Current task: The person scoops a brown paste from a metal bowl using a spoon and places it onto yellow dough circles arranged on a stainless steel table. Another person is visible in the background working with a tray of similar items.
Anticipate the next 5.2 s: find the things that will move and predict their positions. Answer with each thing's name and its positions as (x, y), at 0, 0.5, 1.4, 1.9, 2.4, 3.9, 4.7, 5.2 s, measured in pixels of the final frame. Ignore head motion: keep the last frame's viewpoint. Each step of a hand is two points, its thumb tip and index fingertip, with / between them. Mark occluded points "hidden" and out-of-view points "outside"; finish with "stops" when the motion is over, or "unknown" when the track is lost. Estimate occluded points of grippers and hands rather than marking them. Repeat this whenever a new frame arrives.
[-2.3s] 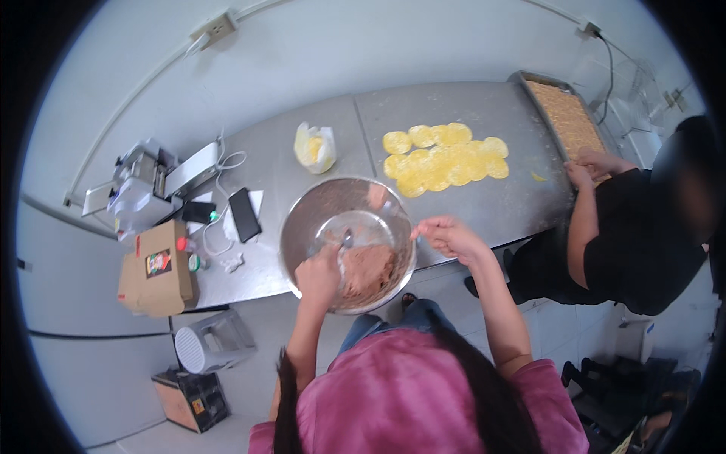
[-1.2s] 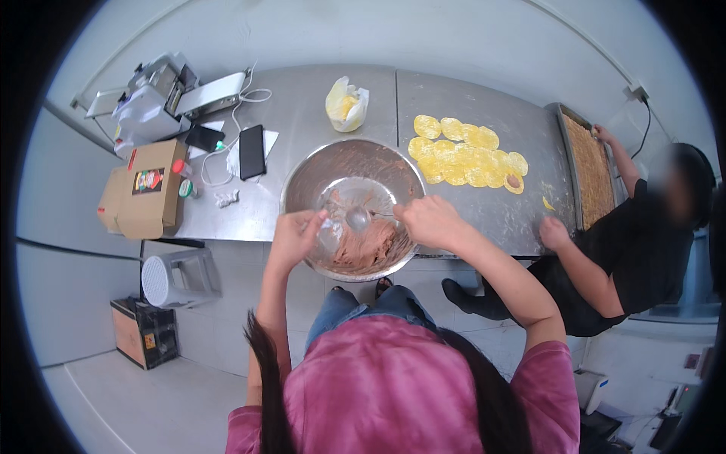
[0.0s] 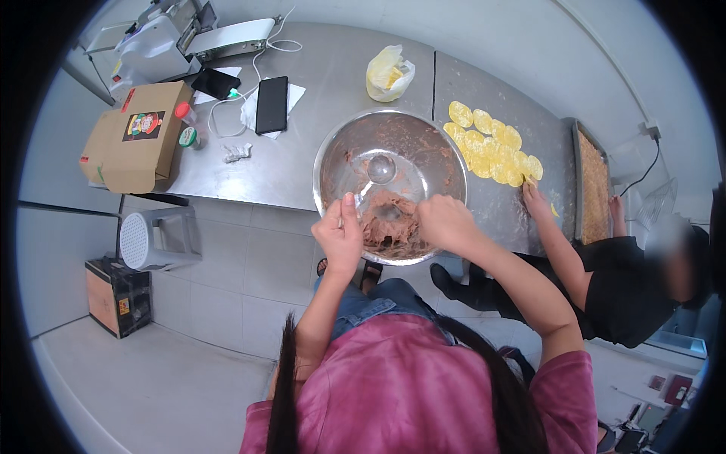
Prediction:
round metal measuring spoon: (375, 177) (354, 163) (389, 186) (379, 174) (374, 175) (383, 174) (374, 175) (372, 174)
long-handled metal spoon: (405, 218) (402, 221) (397, 227) (400, 238) (421, 184) (430, 174) (404, 173) (399, 176)
left hand: (348, 197)/(351, 214) (328, 183)/(340, 200) (360, 204)/(362, 220) (351, 192)/(357, 209) (352, 176)/(352, 199) (351, 176)/(355, 200) (346, 176)/(350, 203) (344, 175)/(347, 201)
right hand: (426, 222)/(428, 221) (377, 186)/(377, 186) (409, 240)/(409, 241) (424, 241)/(427, 243) (448, 218)/(444, 195) (451, 212)/(444, 176) (430, 217)/(425, 182) (426, 221)/(421, 186)

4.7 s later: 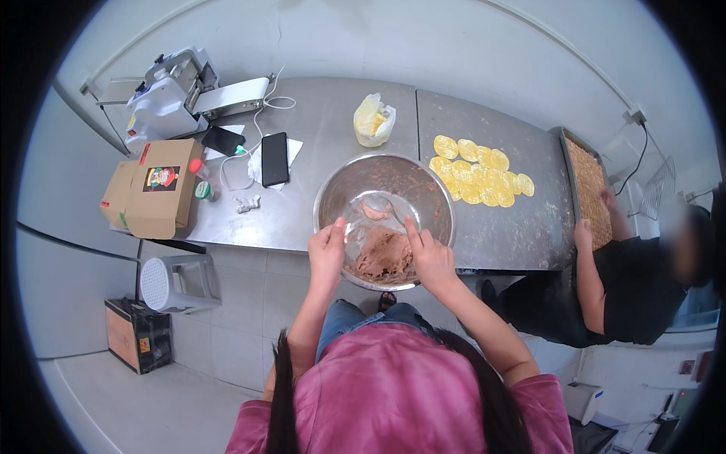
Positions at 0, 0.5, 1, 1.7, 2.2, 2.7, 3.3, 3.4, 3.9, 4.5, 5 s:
round metal measuring spoon: (364, 216) (363, 214) (363, 212) (358, 206) (364, 209) (364, 206) (370, 210) (373, 211) (384, 218) (372, 221) (384, 232)
long-handled metal spoon: (391, 210) (387, 213) (403, 207) (396, 221) (389, 212) (401, 206) (398, 207) (400, 208) (424, 213) (512, 206) (411, 216)
left hand: (340, 219)/(346, 242) (339, 218)/(344, 240) (337, 220)/(341, 239) (332, 214)/(339, 238) (338, 217)/(343, 242) (339, 214)/(341, 232) (352, 216)/(344, 234) (359, 218)/(348, 235) (370, 225)/(359, 237) (356, 228)/(346, 243) (360, 229)/(352, 241)
right hand: (420, 247)/(410, 216) (417, 251)/(407, 220) (420, 233)/(414, 218) (410, 249)/(405, 234) (417, 249)/(410, 218) (419, 237)/(413, 215) (425, 245)/(418, 222) (425, 247)/(419, 225) (443, 234)/(433, 241) (513, 228)/(513, 222) (439, 224)/(435, 223)

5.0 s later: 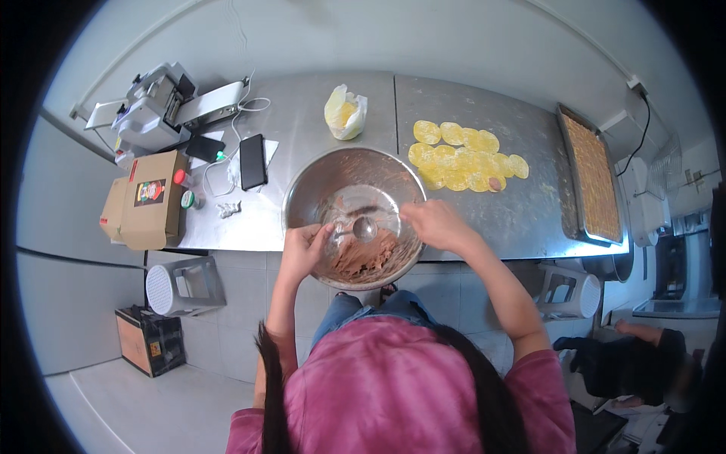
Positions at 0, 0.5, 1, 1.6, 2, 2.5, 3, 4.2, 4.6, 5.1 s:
round metal measuring spoon: (355, 228) (335, 214) (333, 211) (324, 208) (311, 212) (321, 212) (325, 215) (300, 209) (297, 208) (290, 212)
long-handled metal spoon: (383, 209) (353, 240) (352, 262) (350, 257) (351, 211) (370, 206) (354, 212) (339, 251) (349, 251) (334, 228)
left hand: (329, 226)/(324, 239) (313, 226)/(317, 235) (312, 229)/(318, 240) (303, 228)/(312, 238) (286, 223)/(298, 237) (297, 218)/(304, 230) (305, 216)/(312, 234) (279, 228)/(294, 243) (276, 228)/(290, 244) (270, 230)/(283, 248)
right hand: (413, 216)/(410, 215) (371, 251)/(374, 250) (371, 262)/(374, 261) (362, 256)/(364, 256) (379, 231)/(370, 228) (402, 238)/(380, 207) (391, 245)/(370, 215) (348, 250)/(344, 249) (354, 251)/(350, 250) (357, 244)/(349, 239)

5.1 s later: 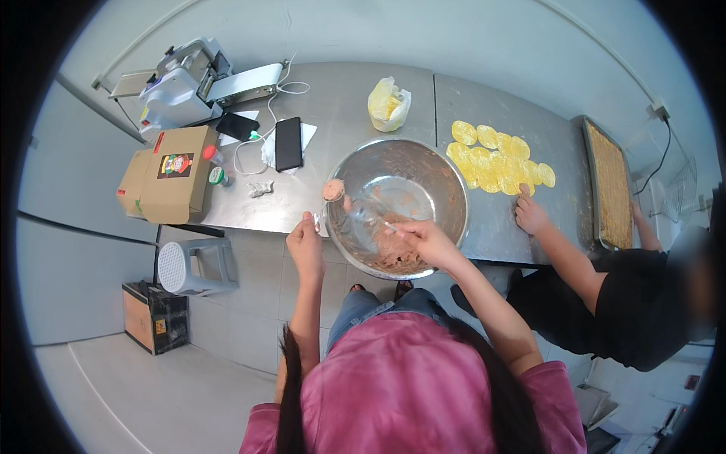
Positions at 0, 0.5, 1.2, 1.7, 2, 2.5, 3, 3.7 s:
round metal measuring spoon: (329, 197) (337, 201) (348, 200) (360, 197) (359, 192) (370, 194) (395, 201) (384, 208)
long-handled metal spoon: (373, 217) (385, 200) (375, 200) (389, 190) (414, 190) (403, 192) (418, 214) (517, 189)
left hand: (306, 214)/(318, 233) (313, 214)/(325, 232) (322, 207)/(334, 228) (330, 207)/(340, 230) (331, 202)/(339, 218) (349, 201)/(348, 218) (385, 209)/(372, 220) (366, 217)/(354, 232)
right hand: (395, 235)/(387, 229) (422, 233)/(405, 201) (413, 231)/(398, 201) (417, 229)/(409, 196) (432, 219)/(425, 196) (429, 235)/(423, 206) (442, 227)/(432, 228) (520, 216)/(521, 210)

